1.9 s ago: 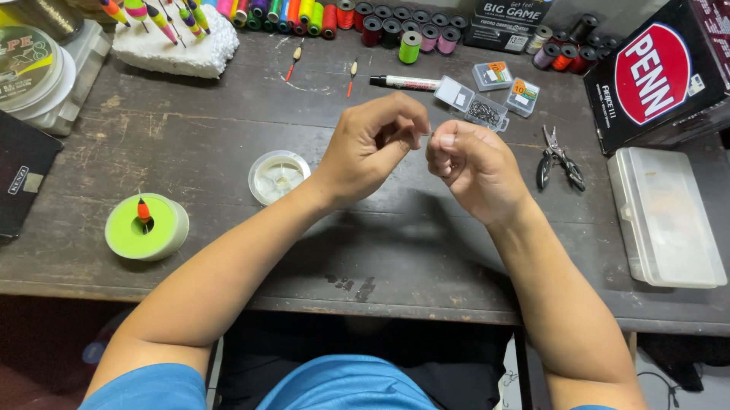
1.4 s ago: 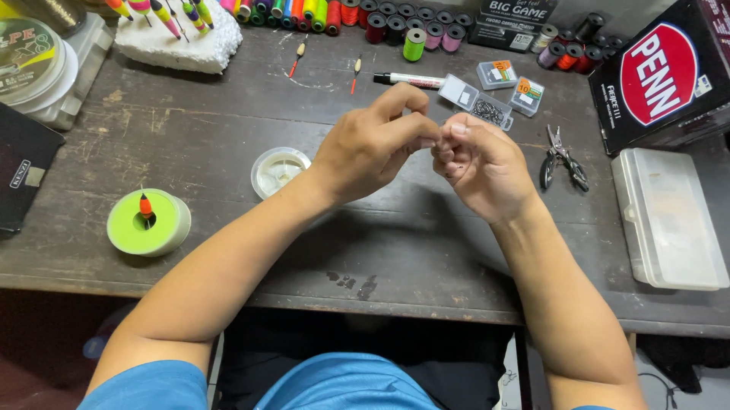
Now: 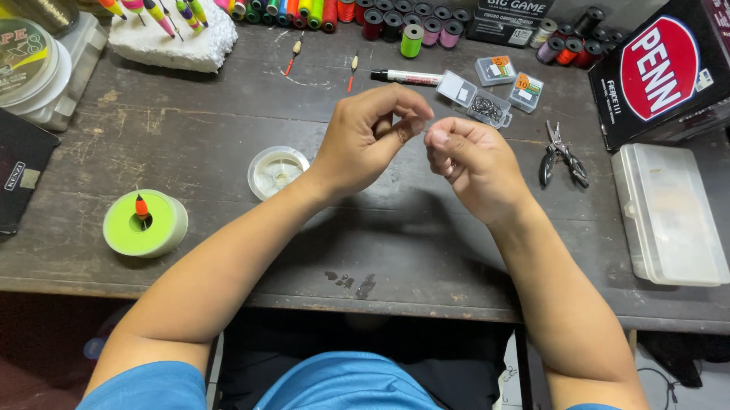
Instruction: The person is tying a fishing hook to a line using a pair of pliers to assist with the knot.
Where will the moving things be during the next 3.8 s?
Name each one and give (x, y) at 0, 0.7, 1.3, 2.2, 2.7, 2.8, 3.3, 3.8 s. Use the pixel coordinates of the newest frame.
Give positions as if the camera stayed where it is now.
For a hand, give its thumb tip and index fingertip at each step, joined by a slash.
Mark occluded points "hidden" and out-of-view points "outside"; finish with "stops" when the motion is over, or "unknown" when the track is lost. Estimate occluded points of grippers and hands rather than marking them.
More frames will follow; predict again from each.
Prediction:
clear fishing line with small metal hooks: (425, 130) (392, 189) (378, 184) (391, 162) (437, 161) (456, 155) (440, 133) (426, 126)
left hand: (423, 120)/(429, 115) (413, 108)/(415, 118) (413, 104)/(419, 112) (414, 111)/(421, 118) (408, 96)/(413, 104) (409, 97)/(414, 104) (415, 102)/(418, 111) (419, 109)/(422, 113)
right hand: (434, 132)/(428, 141) (433, 124)/(438, 112) (408, 151)/(391, 165) (406, 153)/(400, 165) (430, 147)/(433, 145) (441, 139)/(446, 140) (446, 126)/(450, 125) (423, 138)/(437, 139)

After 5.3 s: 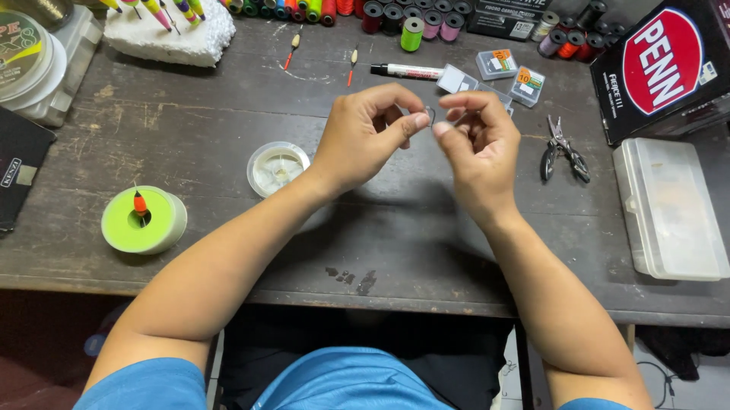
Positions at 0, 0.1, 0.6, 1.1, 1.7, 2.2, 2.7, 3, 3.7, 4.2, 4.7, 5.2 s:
clear fishing line with small metal hooks: (431, 116) (430, 117) (445, 143) (431, 136) (435, 117) (445, 111) (437, 118) (436, 96) (390, 61) (378, 58) (378, 61) (386, 63)
left hand: (423, 116)/(427, 114) (425, 123)/(430, 118) (432, 133)/(434, 129) (423, 122)/(427, 121) (419, 123)/(421, 120) (424, 133)/(428, 129) (432, 137)/(435, 129) (427, 113)/(430, 111) (394, 70)/(398, 76) (383, 63)/(388, 71) (386, 68)/(392, 73) (395, 73)/(404, 82)
right hand: (436, 121)/(444, 103) (431, 119)/(436, 109) (474, 93)/(469, 98) (443, 115)/(432, 115) (440, 110)/(442, 103) (458, 101)/(455, 102) (446, 108)/(445, 111) (451, 107)/(451, 93) (412, 131)/(416, 128) (403, 142)/(405, 138) stops

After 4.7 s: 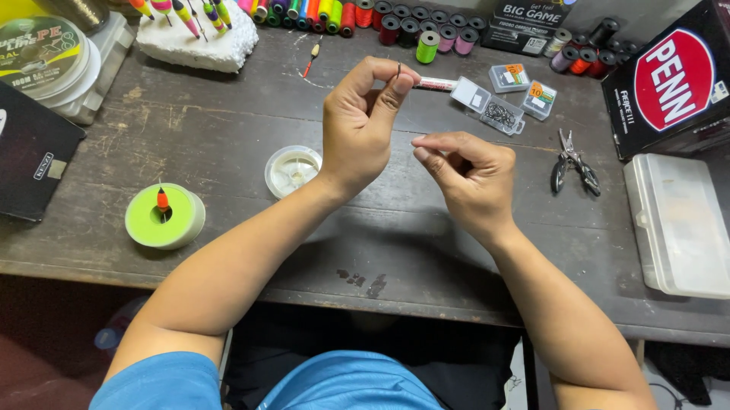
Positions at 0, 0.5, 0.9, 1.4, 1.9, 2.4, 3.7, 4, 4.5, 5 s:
clear fishing line with small metal hooks: (399, 72) (407, 74) (423, 135) (436, 133) (443, 127) (443, 125) (447, 113) (448, 110) (428, 125) (421, 115)
left hand: (408, 78)/(412, 84) (416, 84)/(424, 92) (409, 79)/(442, 101) (440, 110)/(446, 116) (439, 108)/(451, 115) (434, 105)/(431, 115) (424, 103)/(412, 103) (417, 93)/(406, 96) (393, 65)/(383, 73) (362, 35)/(320, 78)
right hand: (417, 151)/(418, 144) (418, 150)/(418, 142) (433, 134)/(433, 132) (438, 132)/(443, 130) (437, 138)/(440, 130) (443, 133)/(447, 130) (473, 114)/(485, 115) (493, 103)/(503, 109) (515, 92)/(520, 103) (524, 88)/(529, 104)

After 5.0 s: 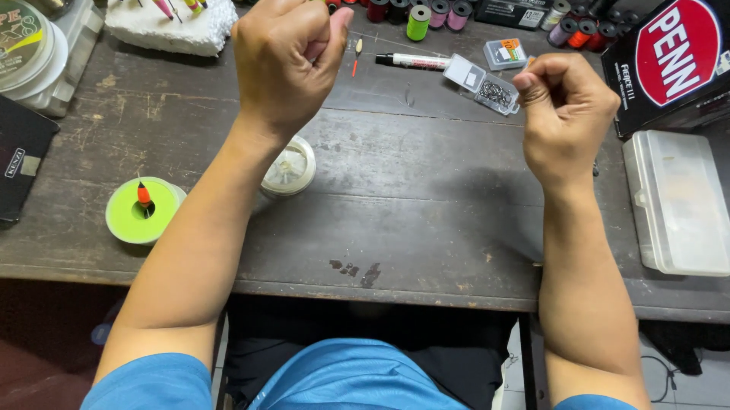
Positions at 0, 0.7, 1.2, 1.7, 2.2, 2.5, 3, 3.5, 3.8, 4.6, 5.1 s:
clear fishing line with small metal hooks: (409, 97) (408, 85) (417, 88) (441, 112) (466, 99) (464, 91) (466, 90) (480, 104) (487, 94) (484, 132) (469, 150)
left hand: (343, 10)/(299, 59) (296, 40)/(290, 61) (349, 17)/(295, 56) (347, 30)/(351, 64) (326, 17)/(334, 67) (343, 21)/(335, 67) (346, 22)/(330, 59) outside/(340, 26) outside/(302, 1) (331, 108)/(319, 88) (438, 157)/(441, 140)
right hand: (519, 64)/(524, 81) (519, 63)/(523, 81) (546, 63)/(542, 75) (542, 66)/(540, 75) (542, 67)/(534, 77) (533, 68)/(533, 79) (537, 70)/(532, 84) (526, 71)/(525, 79) (514, 73)/(517, 85) (482, 99)/(487, 110) (467, 110)/(471, 121)

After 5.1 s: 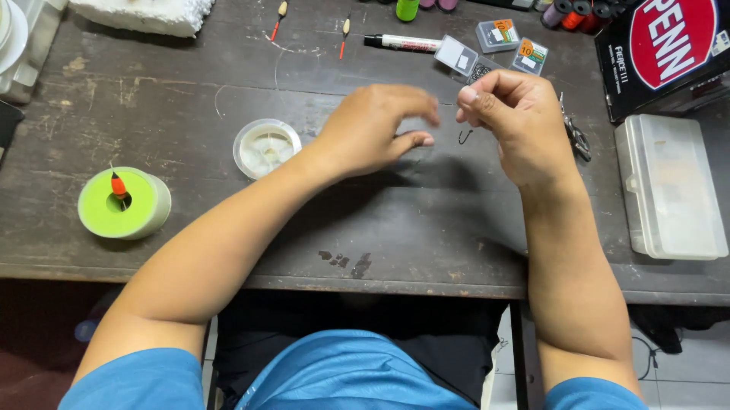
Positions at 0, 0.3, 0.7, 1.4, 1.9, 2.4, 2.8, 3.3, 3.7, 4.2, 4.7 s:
clear fishing line with small metal hooks: (464, 134) (480, 128) (463, 132) (498, 98) (418, 97) (422, 132) (420, 134) (422, 134) (422, 134) (420, 136) (418, 127)
left hand: (432, 143)/(435, 125) (424, 121)/(424, 124) (428, 125)/(434, 123) (410, 82)/(420, 90) (404, 65)/(408, 76) (423, 89)/(423, 101) (417, 90)/(438, 98) (416, 94)/(433, 99) (417, 93)/(428, 102) (419, 99)/(416, 109) (414, 108)/(409, 121)
right hand: (463, 92)/(466, 104) (474, 85)/(478, 100) (462, 84)/(459, 98) (510, 54)/(511, 66) (433, 118)/(438, 122) (440, 97)/(439, 90) (424, 102)/(430, 86) (419, 109)/(431, 88) (423, 107)/(430, 91) (419, 114)/(423, 110) (430, 99)/(437, 105)

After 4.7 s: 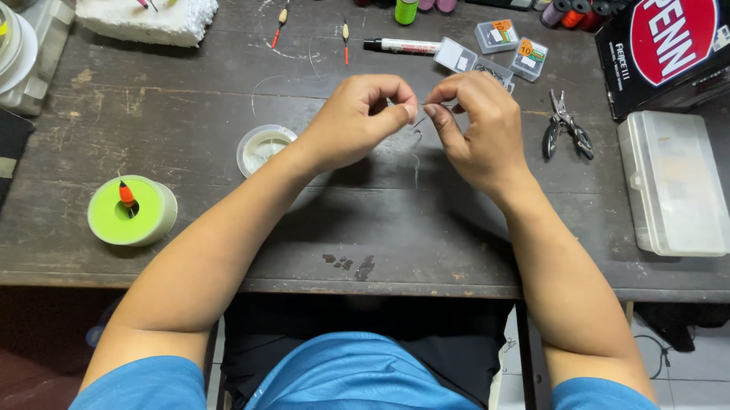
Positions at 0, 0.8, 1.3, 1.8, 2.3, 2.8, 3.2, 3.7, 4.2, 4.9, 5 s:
clear fishing line with small metal hooks: (417, 130) (416, 131) (429, 132) (429, 127) (412, 137) (407, 138) (403, 139) (429, 110) (429, 123) (411, 129) (407, 128)
left hand: (413, 111)/(408, 123) (405, 92)/(401, 97) (414, 95)/(412, 101) (406, 74)/(403, 82) (415, 83)/(412, 84) (419, 85)/(415, 89) (424, 97)/(426, 94) (423, 104)/(423, 85) (410, 82)/(409, 72) (420, 98)/(417, 85) (419, 97)/(416, 84)
right hand: (428, 102)/(435, 108) (434, 112)/(442, 100) (435, 108)/(443, 98) (428, 127)/(445, 99) (409, 131)/(430, 107) (404, 133)/(416, 117) (411, 127)/(414, 105) (441, 88)/(449, 91) (438, 99)/(455, 99) (421, 111)/(445, 99) (424, 106)/(446, 98)

